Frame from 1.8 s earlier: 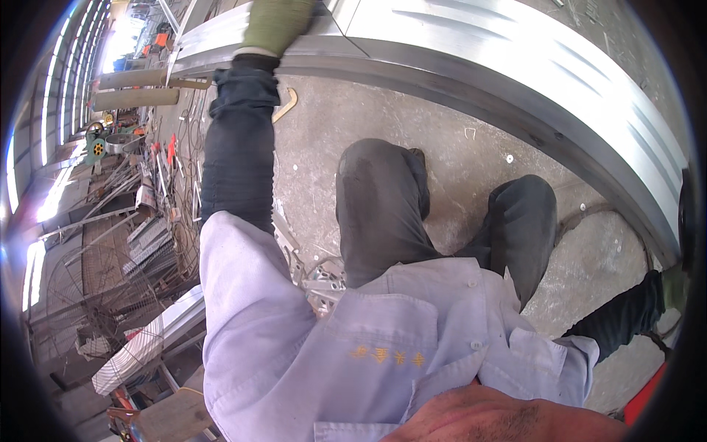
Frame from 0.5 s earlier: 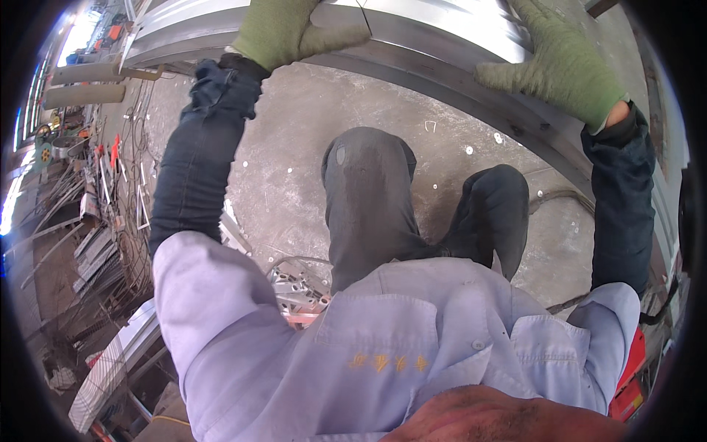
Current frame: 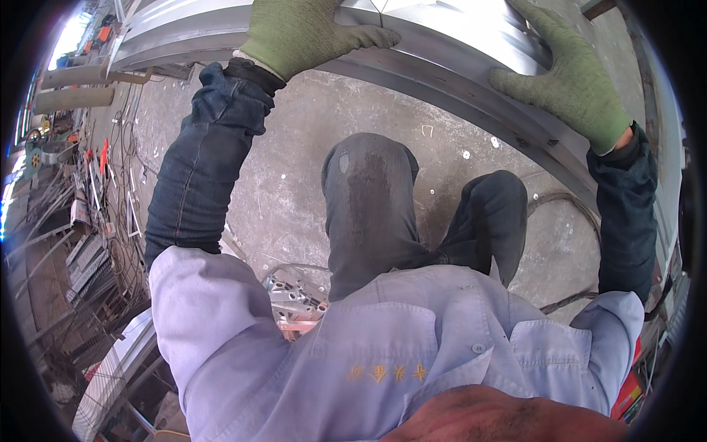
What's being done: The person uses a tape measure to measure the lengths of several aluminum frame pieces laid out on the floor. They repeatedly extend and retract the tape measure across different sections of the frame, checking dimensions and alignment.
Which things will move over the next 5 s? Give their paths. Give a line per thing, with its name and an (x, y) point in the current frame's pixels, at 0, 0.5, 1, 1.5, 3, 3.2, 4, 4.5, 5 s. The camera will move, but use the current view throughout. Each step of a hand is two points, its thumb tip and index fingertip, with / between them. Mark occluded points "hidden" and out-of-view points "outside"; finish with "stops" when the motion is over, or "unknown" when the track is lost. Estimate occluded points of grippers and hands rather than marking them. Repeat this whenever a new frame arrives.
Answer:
ribbed aluminum frame piece with mitered end: (574, 75) (569, 76) (572, 78) (578, 85) (626, 168) (584, 131) (607, 134) (605, 127) (600, 126)
left hand: (390, 39)/outside (387, 41)/outside (390, 42)/outside (387, 46)/outside (332, 18)/outside (333, 31)/outside (369, 42)/outside stops
right hand: (492, 70)/(515, 10) (499, 73)/(515, 14) (489, 64)/(511, 18) (487, 64)/(527, 31) (654, 258)/(655, 266) (648, 249)/(651, 255) (646, 189)/(654, 178) (647, 183)/(650, 176) (644, 182)/(650, 175)

